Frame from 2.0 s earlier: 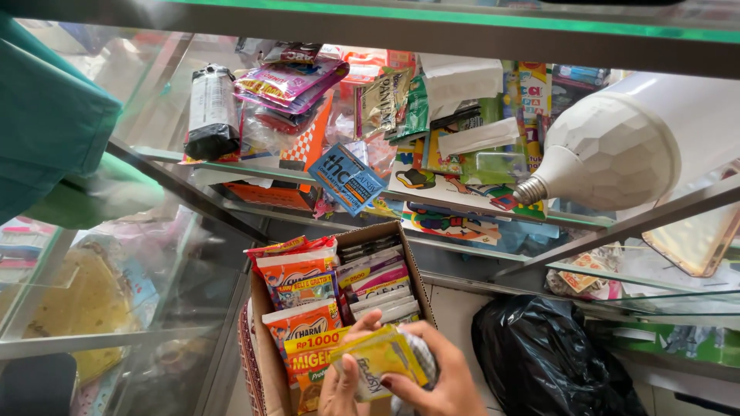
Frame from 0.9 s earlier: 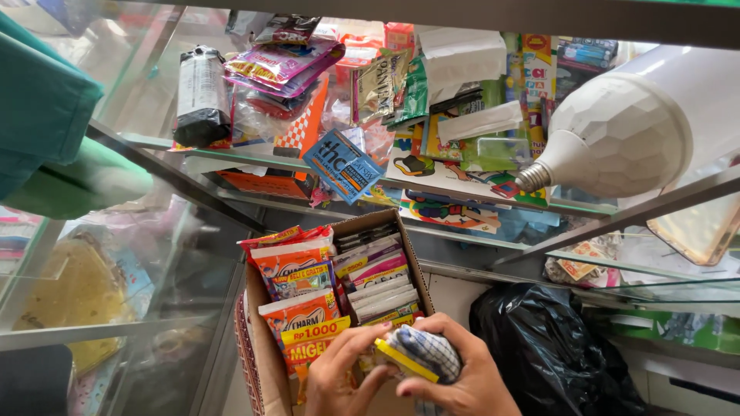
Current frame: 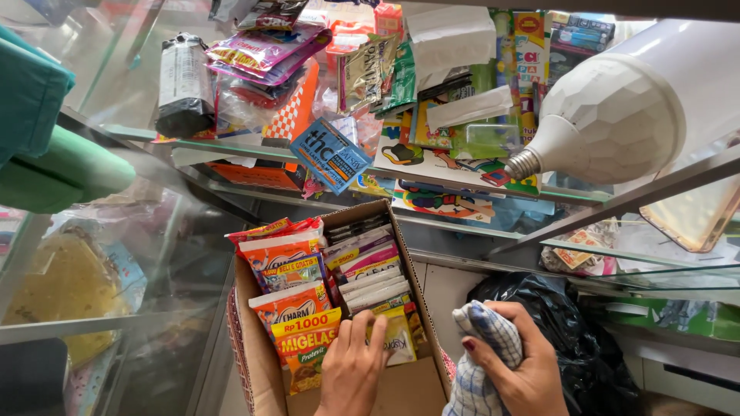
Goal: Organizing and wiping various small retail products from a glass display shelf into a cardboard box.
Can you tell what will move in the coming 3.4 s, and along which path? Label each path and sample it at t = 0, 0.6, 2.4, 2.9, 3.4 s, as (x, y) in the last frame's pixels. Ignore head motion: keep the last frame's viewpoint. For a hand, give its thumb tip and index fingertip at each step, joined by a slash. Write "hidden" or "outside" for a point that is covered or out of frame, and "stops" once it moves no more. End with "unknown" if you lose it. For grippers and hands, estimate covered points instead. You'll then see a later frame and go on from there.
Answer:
yellow Kispray sachets: (393, 336) (397, 351) stops
blue and white checked cloth: (483, 358) (440, 355) hidden hidden (436, 309)
pink So Klin sachets: (268, 53) (268, 53) (288, 87) (263, 67) (348, 226)
left hand: (388, 353)/(379, 315) (379, 345)/(376, 324) (248, 99)/(259, 62) (239, 64)/(239, 58) (305, 249)/(322, 245)
right hand: (469, 342)/(479, 312) (431, 366)/(443, 330) unknown

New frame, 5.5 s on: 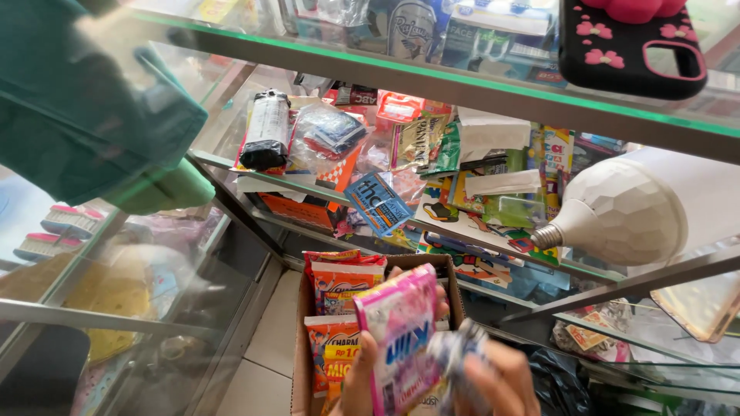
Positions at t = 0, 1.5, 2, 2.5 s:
blue and white checked cloth: hidden (469, 352) (411, 376) hidden
pink So Klin sachets: (401, 337) (411, 366) (389, 350) (371, 354)
left hand: (361, 332)/(401, 276) (361, 348)/(415, 304) (339, 333)/(391, 292) (308, 316)/(363, 274)

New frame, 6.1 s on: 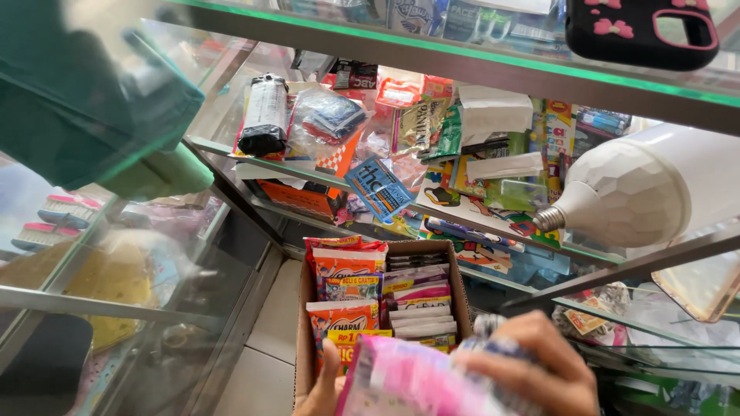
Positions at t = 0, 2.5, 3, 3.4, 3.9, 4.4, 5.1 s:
blue and white checked cloth: (495, 356) hidden hidden hidden (454, 281) (465, 294) (495, 362)
pink So Klin sachets: hidden hidden hidden (473, 363) (358, 323) (349, 309) (350, 306)

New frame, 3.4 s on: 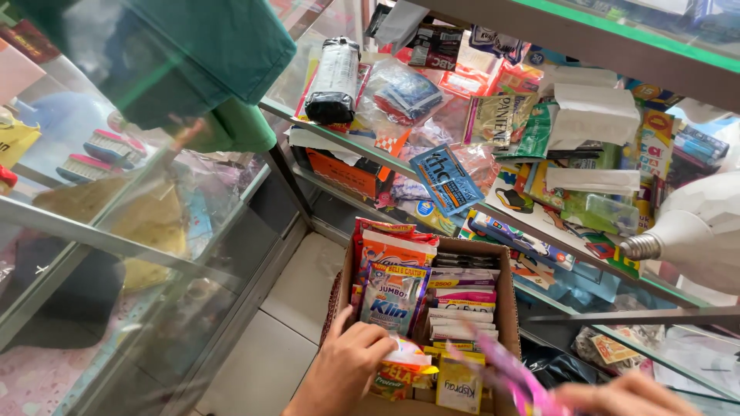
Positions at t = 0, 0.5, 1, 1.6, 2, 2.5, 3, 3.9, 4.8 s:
blue and white checked cloth: hidden (498, 287) (513, 303) (528, 378) (522, 371) (548, 377) (469, 331) (467, 352) (592, 405)
pink So Klin sachets: (511, 376) (392, 311) (389, 296) (395, 289) stops
blue thc packet: (445, 180) (445, 180) (445, 180) (445, 180) (445, 180) (462, 269) (456, 295) (438, 344) (481, 403)
left hand: (376, 358)/(390, 348) (381, 363)/(389, 349) (382, 350)/(390, 315) (398, 378)/(411, 333) (410, 244)/(419, 215) (449, 270)/(442, 262) (430, 316)/(441, 306) (439, 341)/(450, 314) (456, 392)/(470, 379)
right hand: outside/(624, 390) (411, 313)/(399, 285) (415, 295)/(422, 259) (496, 366)/(512, 345) (497, 375)/(531, 351) (534, 381)/(571, 360) (460, 339)/(479, 325) (448, 348)/(461, 332) (620, 366)/(636, 354)

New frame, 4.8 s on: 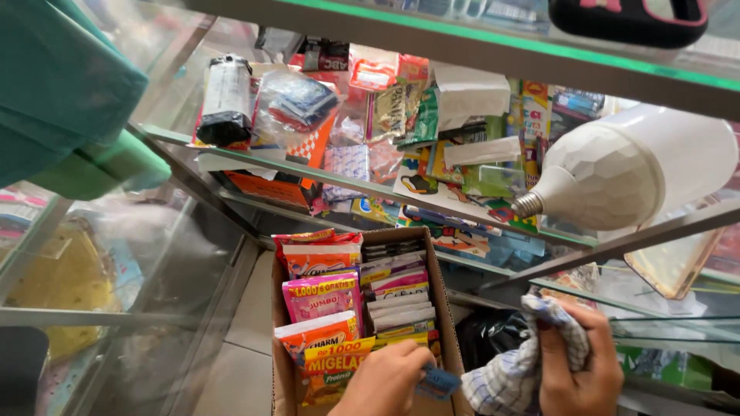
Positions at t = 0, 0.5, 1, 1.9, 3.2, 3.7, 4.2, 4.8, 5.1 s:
blue and white checked cloth: (523, 361) (535, 376) (527, 382) (526, 380) hidden hidden (503, 329) (434, 303) (439, 332)
blue thc packet: (437, 382) (421, 361) (421, 387) (422, 362) stops
black parcel with white label: (227, 101) (227, 101) (227, 101) (227, 101) (227, 101) (260, 91) (301, 179) (401, 327) (398, 313)
left hand: (415, 378)/(425, 362) (401, 355)/(406, 348) (413, 374)/(413, 354) (419, 345)/(419, 337) (334, 131)/(313, 89) (287, 119)/(233, 83) (276, 198)/(290, 179) (374, 356)/(388, 311) (356, 339)/(367, 299)
right hand: (540, 318)/(552, 304) (554, 334)/(568, 320) (548, 340)/(560, 326) (540, 344)/(552, 328) unknown

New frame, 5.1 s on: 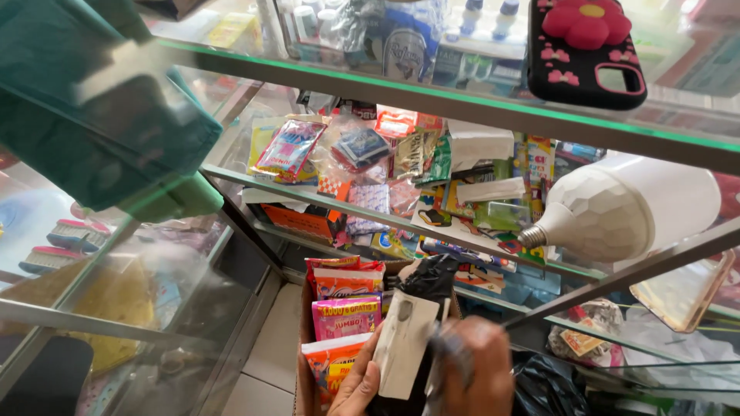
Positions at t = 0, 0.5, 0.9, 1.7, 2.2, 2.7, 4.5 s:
blue and white checked cloth: (449, 352) (444, 366) (397, 414) (457, 380) (491, 387) (479, 397) (517, 394)
black parcel with white label: (410, 335) (406, 358) (381, 341) (382, 370) outside outside hidden
left hand: (371, 363)/(382, 327) (372, 375)/(383, 348) (360, 384)/(362, 325) (380, 410)/(360, 343) outside outside (330, 160)/(330, 148)
right hand: (447, 341)/(452, 328) (436, 360)/(451, 337) (385, 415)/(394, 394) (451, 367)/(456, 334) (492, 361)/(502, 335) (480, 364)/(489, 340) (520, 400)/(512, 381)

